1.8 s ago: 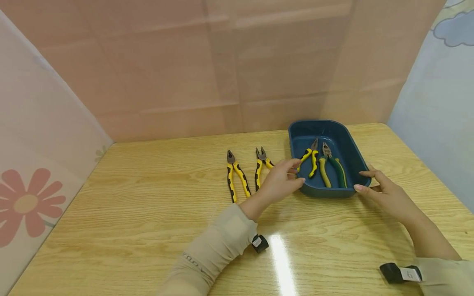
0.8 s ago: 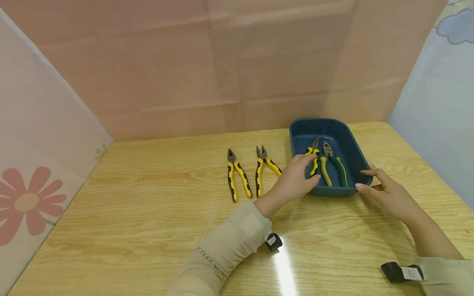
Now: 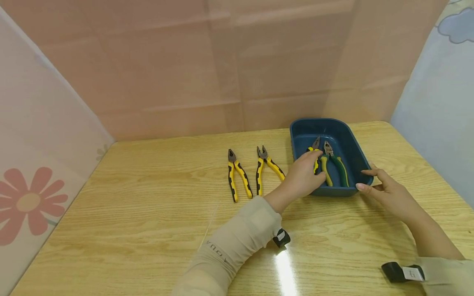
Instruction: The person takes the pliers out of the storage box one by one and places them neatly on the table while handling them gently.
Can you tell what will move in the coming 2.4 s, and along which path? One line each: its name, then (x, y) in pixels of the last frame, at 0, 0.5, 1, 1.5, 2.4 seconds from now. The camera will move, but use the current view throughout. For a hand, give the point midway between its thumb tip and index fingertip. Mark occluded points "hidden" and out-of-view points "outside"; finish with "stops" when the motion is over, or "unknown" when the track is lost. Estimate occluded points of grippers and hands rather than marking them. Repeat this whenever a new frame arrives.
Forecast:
left hand: (330, 162) (329, 161) (331, 157) (329, 155) (325, 153)

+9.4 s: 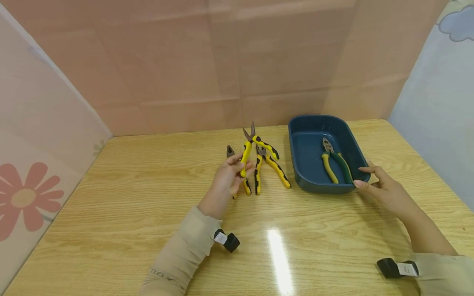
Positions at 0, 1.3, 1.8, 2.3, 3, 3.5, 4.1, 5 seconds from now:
yellow and black needle-nose pliers: (253, 146) (215, 158) (204, 165) (203, 169) (205, 171) stops
left hand: (248, 157) (210, 169) (196, 175) (193, 179) (194, 180) stops

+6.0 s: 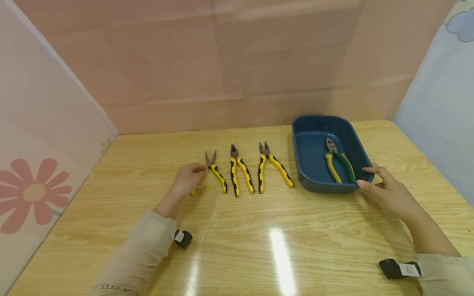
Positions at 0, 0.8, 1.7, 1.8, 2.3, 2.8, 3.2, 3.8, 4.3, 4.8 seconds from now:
left hand: (209, 170) (241, 168) (282, 164) (286, 163) (310, 164) (328, 164) (342, 164) (347, 167) (349, 164) (349, 163)

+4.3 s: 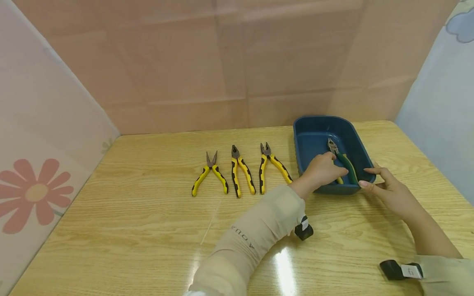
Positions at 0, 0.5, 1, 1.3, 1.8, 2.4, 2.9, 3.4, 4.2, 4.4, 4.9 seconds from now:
green and yellow pliers: (339, 158) (340, 157) (339, 157) (340, 157) (341, 158) (341, 158) (340, 159) (340, 156) (339, 153) (340, 146) (344, 134)

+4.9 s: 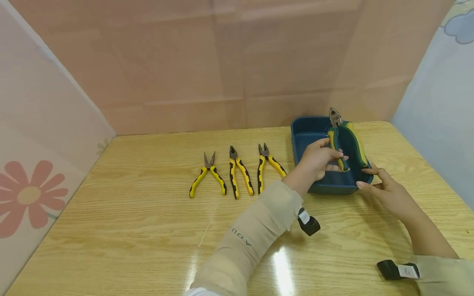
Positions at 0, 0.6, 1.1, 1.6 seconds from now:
green and yellow pliers: (342, 136) (336, 136) (325, 138) (312, 144)
left hand: (345, 144) (338, 144) (326, 148) (313, 153)

